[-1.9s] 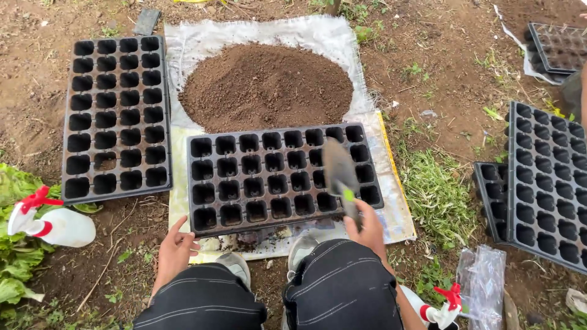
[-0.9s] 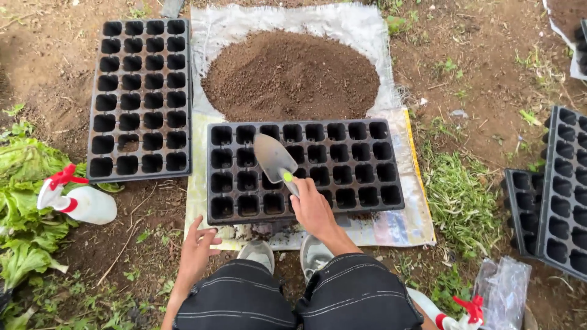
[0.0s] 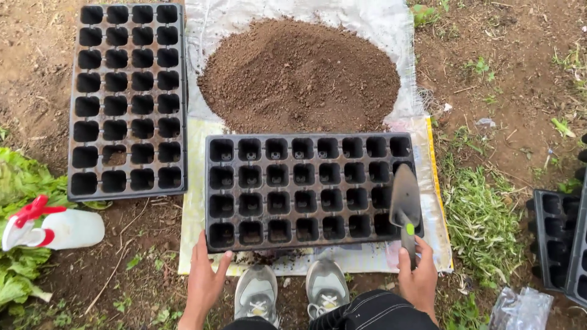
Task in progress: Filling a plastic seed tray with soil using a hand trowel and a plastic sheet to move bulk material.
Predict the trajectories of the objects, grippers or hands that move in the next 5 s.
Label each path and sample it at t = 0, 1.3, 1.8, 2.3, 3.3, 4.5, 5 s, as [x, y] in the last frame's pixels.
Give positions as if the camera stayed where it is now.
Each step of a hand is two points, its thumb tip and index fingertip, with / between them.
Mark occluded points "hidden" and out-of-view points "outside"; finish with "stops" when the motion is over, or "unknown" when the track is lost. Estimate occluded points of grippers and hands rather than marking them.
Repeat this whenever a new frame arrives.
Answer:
metal hand trowel with grey and green handle: [406, 216] [377, 89] [360, 85] [367, 93] [338, 154] [343, 91] [328, 82]
right hand: [404, 250]/[413, 238] [381, 101]/[382, 92] [366, 100]/[368, 93] [379, 115]/[371, 98] [364, 173]/[355, 155] [352, 101]/[351, 91] [335, 91]/[336, 82]

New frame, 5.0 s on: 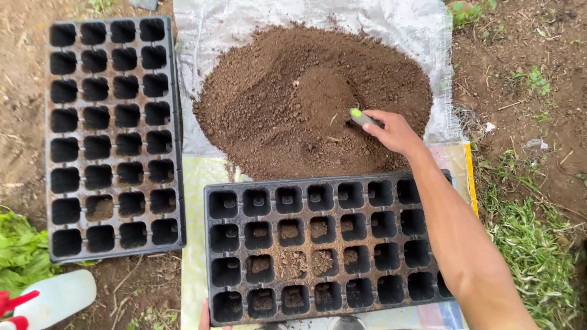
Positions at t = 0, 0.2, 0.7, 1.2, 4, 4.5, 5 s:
metal hand trowel with grey and green handle: [354, 113] [366, 114] [410, 192] [436, 243] [401, 145] [332, 129] [346, 123]
right hand: [363, 125]/[363, 112] [384, 131]/[379, 113] [439, 217]/[428, 190] [469, 268]/[457, 243] [412, 150]/[408, 140] [336, 135]/[335, 124] [361, 134]/[356, 121]

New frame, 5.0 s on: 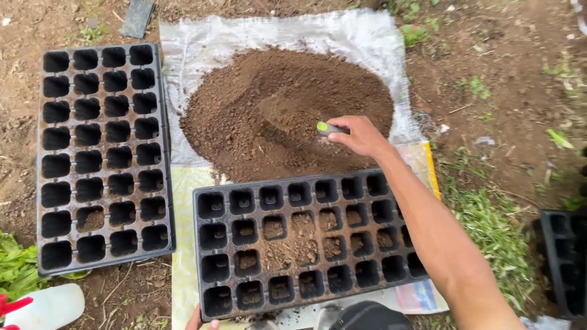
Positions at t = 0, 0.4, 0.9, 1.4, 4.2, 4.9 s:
metal hand trowel with grey and green handle: [316, 126] [360, 188] [401, 207] [375, 219] [367, 155] [346, 217]
left hand: [216, 319]/[213, 298] [215, 322]/[209, 306] [212, 324]/[206, 306] [211, 324]/[202, 309] [218, 319]/[213, 306] outside/[204, 312]
right hand: [330, 135]/[325, 124] [378, 200]/[371, 186] [420, 230]/[425, 222] [394, 242]/[400, 232] [380, 177]/[374, 156] [372, 234]/[366, 217]

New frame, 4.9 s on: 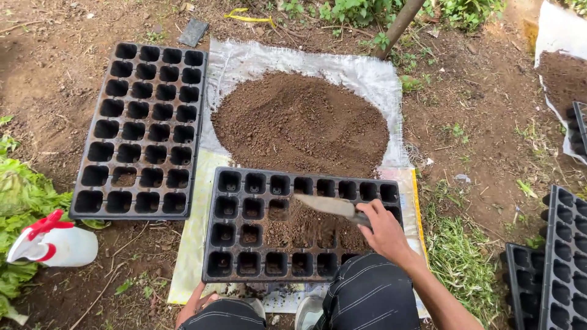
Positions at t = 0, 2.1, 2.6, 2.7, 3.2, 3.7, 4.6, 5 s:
metal hand trowel with grey and green handle: [340, 209] [322, 136] [347, 140] [353, 150] [340, 194] [366, 204] [328, 224] [286, 223]
right hand: [361, 226]/[357, 211] [328, 141]/[326, 134] [358, 147]/[353, 139] [364, 158]/[358, 148] [360, 203]/[355, 195] [376, 225]/[380, 210] [327, 252]/[331, 242] [297, 252]/[299, 239]

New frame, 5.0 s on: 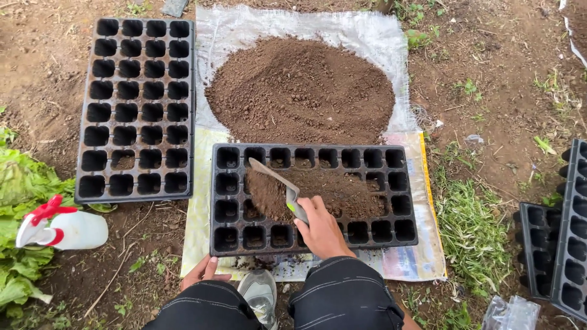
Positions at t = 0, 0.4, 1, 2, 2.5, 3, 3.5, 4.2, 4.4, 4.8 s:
metal hand trowel with grey and green handle: [287, 194] [316, 205] [313, 190] [317, 184] [287, 200] [314, 216] [304, 206] [307, 199] [313, 211] [266, 225]
right hand: [300, 223]/[302, 209] [328, 231]/[329, 216] [322, 216]/[325, 203] [320, 208]/[326, 192] [306, 221]/[303, 206] [343, 231]/[334, 217] [324, 226]/[322, 209] [318, 224]/[320, 204] [322, 237]/[325, 217] [283, 249]/[281, 230]

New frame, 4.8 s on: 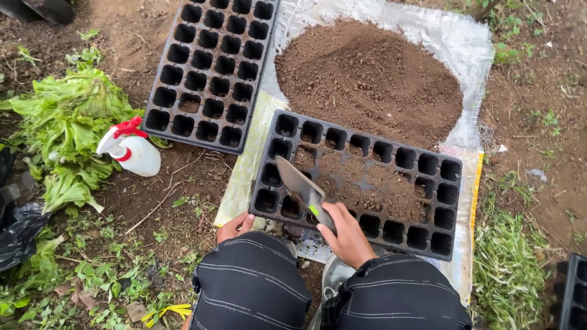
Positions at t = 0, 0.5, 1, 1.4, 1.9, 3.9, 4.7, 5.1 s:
metal hand trowel with grey and green handle: [309, 198] [329, 206] [340, 209] [351, 212] [359, 186] [391, 81] [435, 175] [443, 205]
right hand: [321, 224]/[322, 207] [339, 235]/[342, 217] [355, 240]/[356, 221] [365, 242]/[365, 222] [367, 215]/[370, 197] [390, 95]/[388, 89] [442, 197]/[437, 181] [453, 235]/[458, 216]

